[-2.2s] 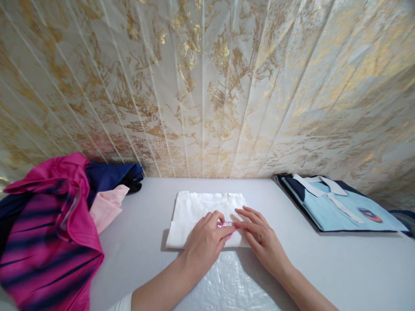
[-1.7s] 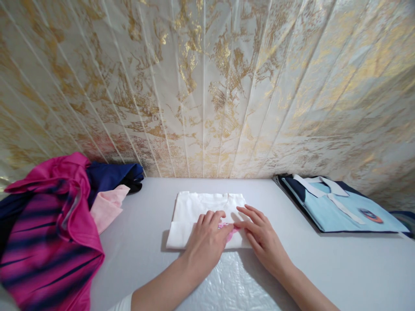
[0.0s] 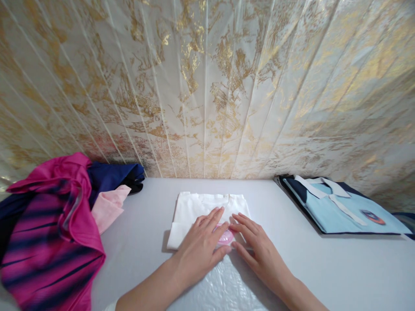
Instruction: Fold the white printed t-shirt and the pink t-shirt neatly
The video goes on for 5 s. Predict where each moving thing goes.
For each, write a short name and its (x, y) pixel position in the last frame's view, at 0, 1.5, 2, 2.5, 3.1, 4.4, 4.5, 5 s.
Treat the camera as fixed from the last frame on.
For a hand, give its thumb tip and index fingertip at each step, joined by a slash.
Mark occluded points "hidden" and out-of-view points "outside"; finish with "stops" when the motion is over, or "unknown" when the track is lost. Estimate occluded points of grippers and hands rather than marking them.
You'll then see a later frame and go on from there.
left hand: (228, 248)/(231, 225) (215, 234)/(219, 222) (205, 233)/(207, 228) (228, 227)/(229, 225) (226, 230)/(227, 229) stops

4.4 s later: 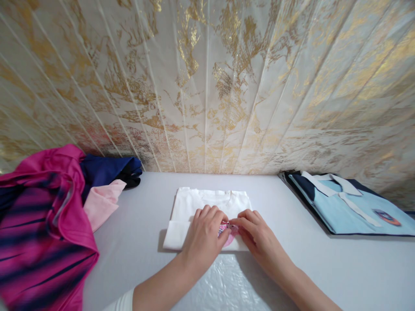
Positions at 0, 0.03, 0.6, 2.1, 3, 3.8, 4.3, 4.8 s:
left hand: (227, 229)/(227, 226) (227, 229)/(227, 226) (227, 229)/(226, 227) (230, 231)/(237, 230) (232, 232)/(238, 231) (231, 232)/(238, 231) (228, 231)/(230, 232) (210, 242)/(215, 218)
right hand: (241, 226)/(227, 225) (241, 226)/(227, 224) (240, 228)/(229, 227) (244, 227)/(237, 224) (243, 227)/(236, 224) (244, 226)/(241, 228) (245, 228)/(237, 229) (234, 249)/(226, 221)

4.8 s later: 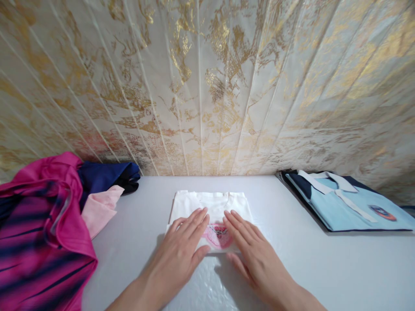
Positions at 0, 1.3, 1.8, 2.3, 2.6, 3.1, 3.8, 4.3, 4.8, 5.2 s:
white t-shirt with pink cartoon print: (213, 219) (212, 223) (214, 224) (217, 251) (213, 247) stops
left hand: (209, 244)/(213, 220) (206, 276)/(213, 233) (186, 242)/(193, 226) outside/(182, 297) (201, 265)/(208, 237) (206, 268)/(211, 238) (217, 288)/(219, 248) (212, 284)/(219, 248) outside/(242, 284) outside/(234, 275)
right hand: (232, 250)/(224, 222) (247, 275)/(229, 260) (250, 245)/(239, 224) (302, 296)/(258, 291) (232, 270)/(224, 241) (237, 243)/(230, 220) outside/(216, 245) (225, 294)/(220, 240) (249, 278)/(234, 235) (244, 279)/(228, 240)

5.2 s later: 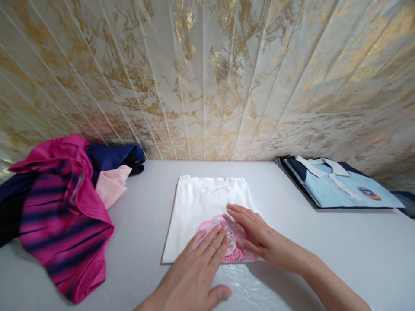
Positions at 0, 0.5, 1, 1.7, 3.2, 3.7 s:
white t-shirt with pink cartoon print: (213, 218) (213, 218) (213, 218) (213, 217) (347, 179) (336, 179)
left hand: (229, 289)/(232, 239) (228, 288)/(233, 239) (209, 244)/(211, 217) (181, 205)/(176, 191) (333, 181)/(324, 175) (323, 195)/(310, 177)
right hand: (240, 241)/(227, 213) (237, 235)/(230, 204) (226, 227)/(221, 204) (244, 195)/(244, 188) unknown

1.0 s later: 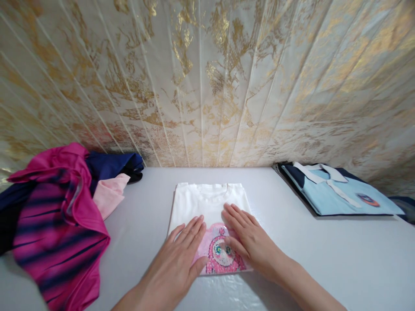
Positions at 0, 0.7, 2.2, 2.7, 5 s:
white t-shirt with pink cartoon print: (213, 225) (212, 226) (348, 186) (336, 185) (348, 184)
left hand: (208, 255)/(210, 226) (180, 213)/(175, 199) (332, 188)/(323, 182) (322, 202)/(309, 183) (344, 228)/(340, 201)
right hand: (225, 236)/(220, 212) (243, 202)/(243, 195) unknown

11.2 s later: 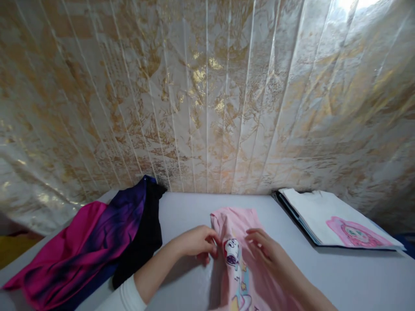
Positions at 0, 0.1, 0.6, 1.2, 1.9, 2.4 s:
light pink Snoopy t-shirt: (245, 263) (241, 267) (256, 262) (240, 234) (212, 259) (219, 264)
left hand: (217, 259)/(221, 254) (218, 250)/(223, 238) (248, 240)/(217, 214) (201, 197)/(200, 194) (207, 243)/(206, 225) (210, 240)/(209, 225)
right hand: (253, 244)/(244, 246) (253, 222)/(245, 221) (235, 201)/(236, 206) (277, 175)/(279, 177) (263, 236)/(265, 242) (266, 253)/(267, 242)

